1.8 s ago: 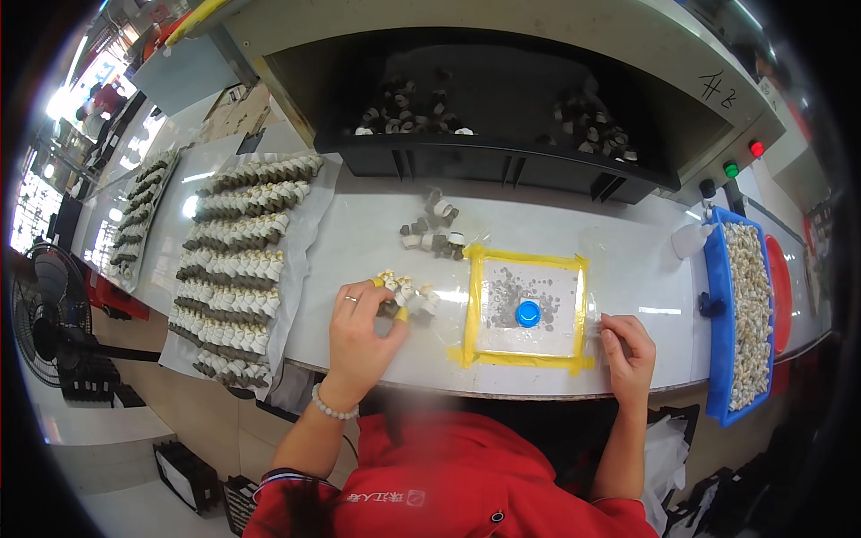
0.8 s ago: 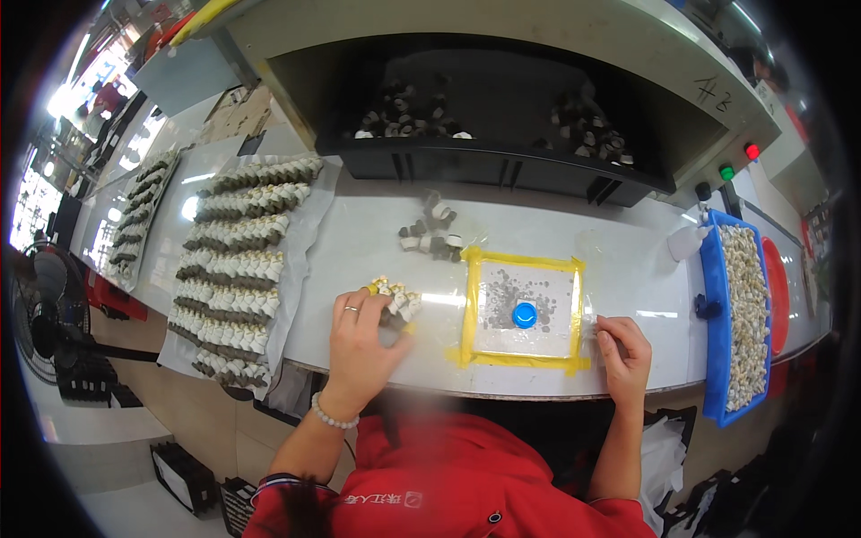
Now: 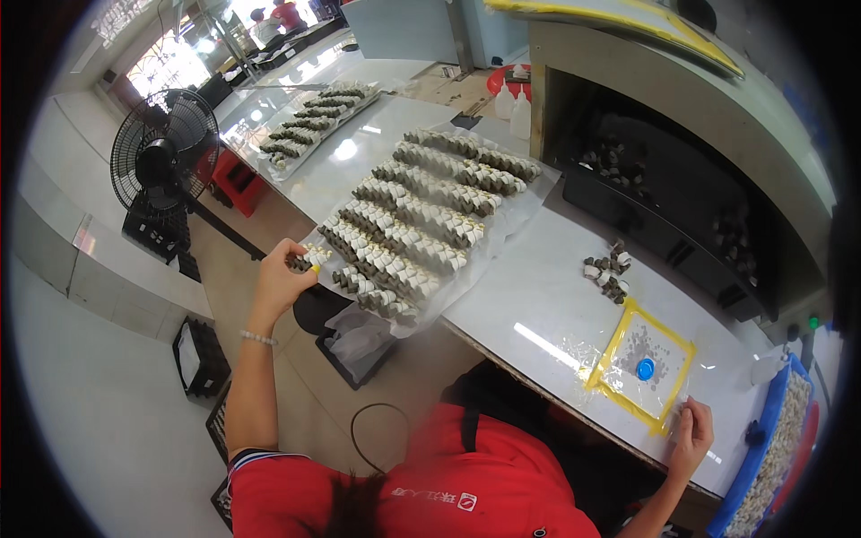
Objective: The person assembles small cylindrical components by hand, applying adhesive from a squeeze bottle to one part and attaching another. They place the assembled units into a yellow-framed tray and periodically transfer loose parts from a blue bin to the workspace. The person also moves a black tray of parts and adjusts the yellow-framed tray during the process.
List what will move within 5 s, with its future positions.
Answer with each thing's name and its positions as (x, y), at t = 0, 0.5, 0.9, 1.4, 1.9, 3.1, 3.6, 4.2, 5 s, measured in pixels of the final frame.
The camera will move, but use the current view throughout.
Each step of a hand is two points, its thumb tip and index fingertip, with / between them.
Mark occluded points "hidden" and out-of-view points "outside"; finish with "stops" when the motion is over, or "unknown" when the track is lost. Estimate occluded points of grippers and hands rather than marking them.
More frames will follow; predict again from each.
bunch of white and brown figurines: (308, 258) (322, 267) (328, 267) hidden hidden hidden hidden hidden hidden
handful of white and gold parts: hidden hidden hidden hidden hidden hidden (764, 451) (772, 443) (721, 386)
left hand: (314, 272)/(302, 256) (326, 275)/(322, 257) (317, 258)/(315, 242) (330, 258)/(320, 234) (519, 323)/(541, 289) (562, 295)/(570, 277) stops
right hand: (687, 413)/(686, 406) (688, 414)/(687, 406) (688, 414)/(687, 406) (686, 415)/(685, 407) (678, 417)/(680, 408) (763, 438)/(773, 429) (756, 448)/(769, 438) (762, 447)/(771, 439) (712, 391)/(722, 373)

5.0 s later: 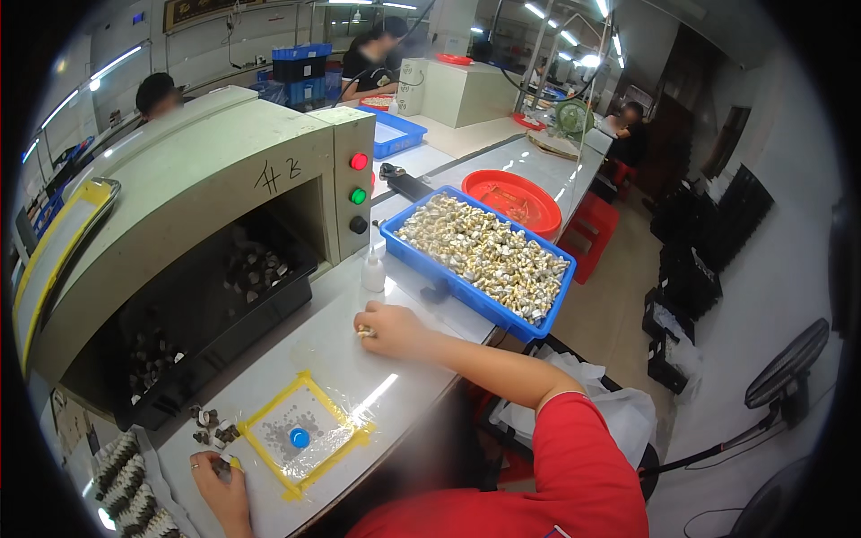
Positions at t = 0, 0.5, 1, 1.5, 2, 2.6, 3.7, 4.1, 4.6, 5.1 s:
handful of white and gold parts: hidden hidden hidden (500, 262) (504, 264) (492, 239) hidden hidden hidden hidden
brown and white figurine legs: (222, 467) (224, 467) (224, 466) (226, 465) (224, 468) (229, 469) (243, 479) (270, 484) (292, 476) (295, 471)
white and gold figurine torso: hidden hidden hidden hidden hidden hidden hidden (369, 366) (344, 415) (347, 410)
left hand: (231, 470)/(216, 463) (234, 464)/(222, 462) (235, 462)/(222, 461) (235, 467)/(222, 461) (233, 472)/(219, 465) (238, 472)/(223, 464) (256, 484)/(240, 473) (284, 490)/(262, 477) (300, 487)/(282, 469) (299, 484)/(286, 466)
right hand: (367, 342)/(356, 325) (501, 260)/(519, 237) (483, 267)/(499, 248) (487, 271)/(505, 253) (493, 276)/(497, 255) (478, 251)/(481, 237) (380, 374)/(367, 364) (382, 370)/(365, 359) (352, 419)/(339, 414) (358, 417)/(342, 403)

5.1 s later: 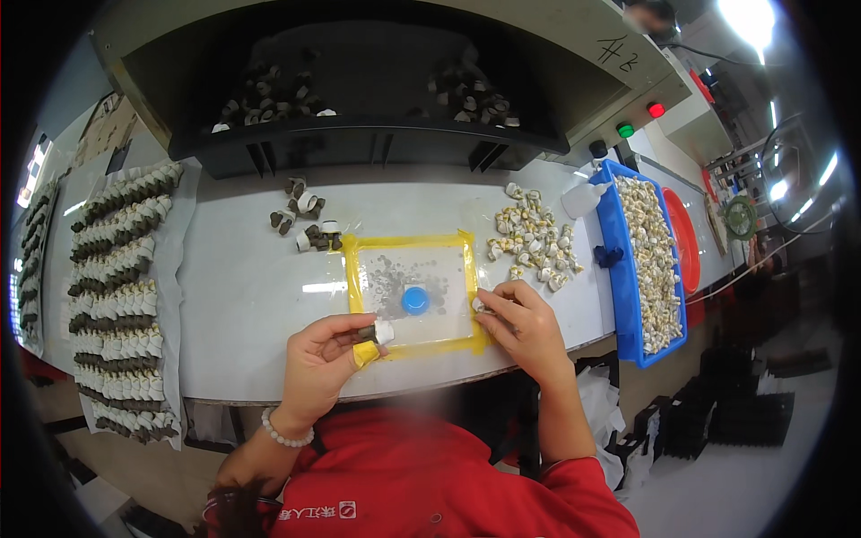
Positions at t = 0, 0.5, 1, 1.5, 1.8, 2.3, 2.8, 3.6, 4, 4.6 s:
brown and white figurine legs: (378, 332) (378, 332) (378, 333) (380, 334) (384, 335) (384, 339) (385, 344) (292, 332) (244, 328) (239, 329)
white and gold figurine torso: (479, 304) (445, 304) (426, 301) (431, 298) (434, 309) (420, 333) (414, 340) (309, 315) (256, 303) (254, 304)
brown and white figurine legs: hidden hidden hidden hidden (305, 240) (305, 240) (305, 240) (305, 240) (305, 240) (324, 280)
white and gold figurine torso: hidden hidden hidden hidden hidden hidden hidden (525, 282) (489, 294) (466, 307)
right hand: (482, 318)/(482, 294) (455, 313)/(446, 292) (437, 309)/(428, 295) (442, 306)/(429, 290) (437, 319)/(427, 296) (425, 342)/(414, 320) (422, 348)/(411, 327) (518, 287)/(527, 274) (492, 306)/(485, 283) (470, 318)/(469, 298)

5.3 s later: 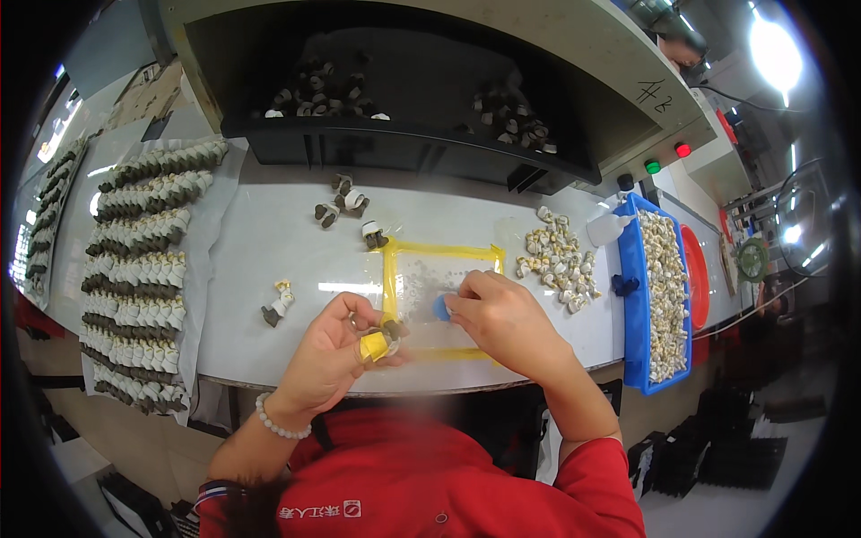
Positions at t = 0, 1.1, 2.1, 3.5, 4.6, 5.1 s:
brown and white figurine legs: (390, 335) (422, 345) (310, 326) (293, 314) stops
white and gold figurine torso: (451, 305) (451, 338) (321, 308) (301, 290) stops
brown and white figurine legs: (374, 235) (374, 235) (374, 235) (404, 335) (409, 337) (408, 342)
white and gold figurine torso: hidden hidden (526, 272) (449, 307) (441, 331) (428, 340)
left hand: (382, 342)/(393, 314) (411, 360)/(409, 336) (306, 344)/(309, 323) (400, 346)/(398, 325) (403, 349)/(406, 328) (406, 349)/(409, 335)
right hand: (461, 317)/(458, 307) (451, 352)/(447, 326) (537, 280)/(529, 266) (461, 316)/(456, 306) (451, 340)/(440, 318) (442, 348)/(429, 327)

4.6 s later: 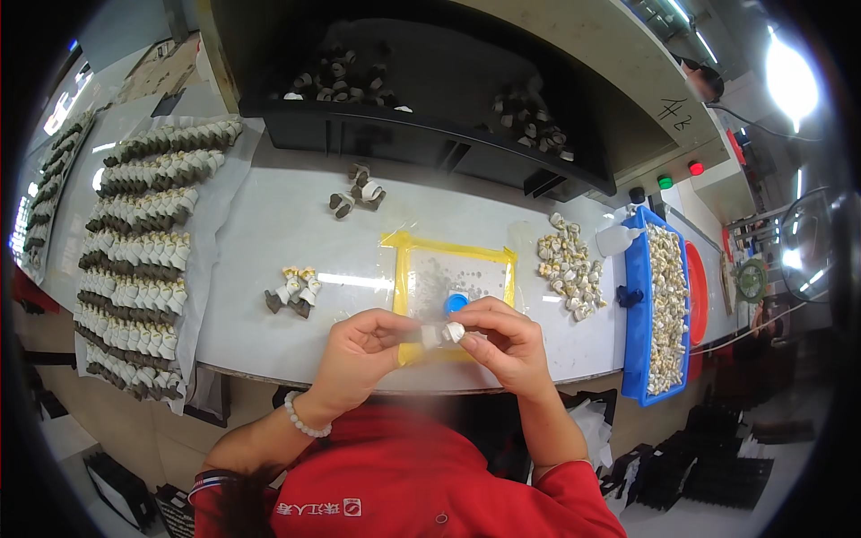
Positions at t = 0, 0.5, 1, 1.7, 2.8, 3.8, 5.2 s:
brown and white figurine legs: (301, 304) (301, 304) (301, 304) (301, 314) (287, 317) (284, 313) hidden
white and gold figurine torso: (309, 280) (309, 280) (309, 280) (313, 294) (305, 298) (300, 298) (328, 292)
brown and white figurine legs: (422, 336) (421, 342) (335, 337) (327, 332) (327, 332) (327, 332) (331, 321)
white and gold figurine torso: (455, 332) (441, 340) (342, 316) (337, 310) (337, 310) (337, 310) (342, 302)
left hand: (412, 347)/(415, 327) (414, 348)/(418, 334) (332, 353)/(337, 332) (302, 332)/(292, 310) (299, 339)/(282, 308) (288, 331)/(279, 303) (309, 334)/(300, 290)
right hand: (460, 341)/(451, 318) (451, 349)/(439, 327) (497, 347)/(498, 323) (492, 346)/(494, 326) stops

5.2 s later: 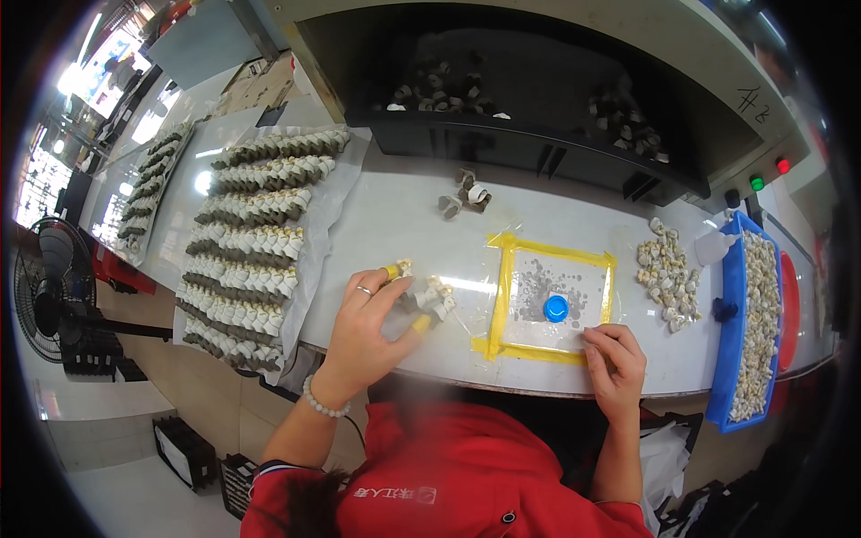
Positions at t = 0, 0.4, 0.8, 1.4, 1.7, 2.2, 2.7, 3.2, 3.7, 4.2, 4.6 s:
white and gold figurine torso: (404, 269) (411, 263) (416, 273) (417, 276) (419, 276) (420, 275) (421, 275) (421, 277) (426, 279) (430, 278) (432, 270)
left hand: (411, 324)/(406, 283) (408, 314)/(409, 280) (408, 321)/(412, 288) (434, 331)/(414, 292) (424, 336)/(413, 291) (406, 325)/(413, 298) (408, 324)/(416, 298) (411, 328)/(417, 300) (432, 332)/(422, 299) (447, 325)/(435, 291) (451, 316)/(437, 281)

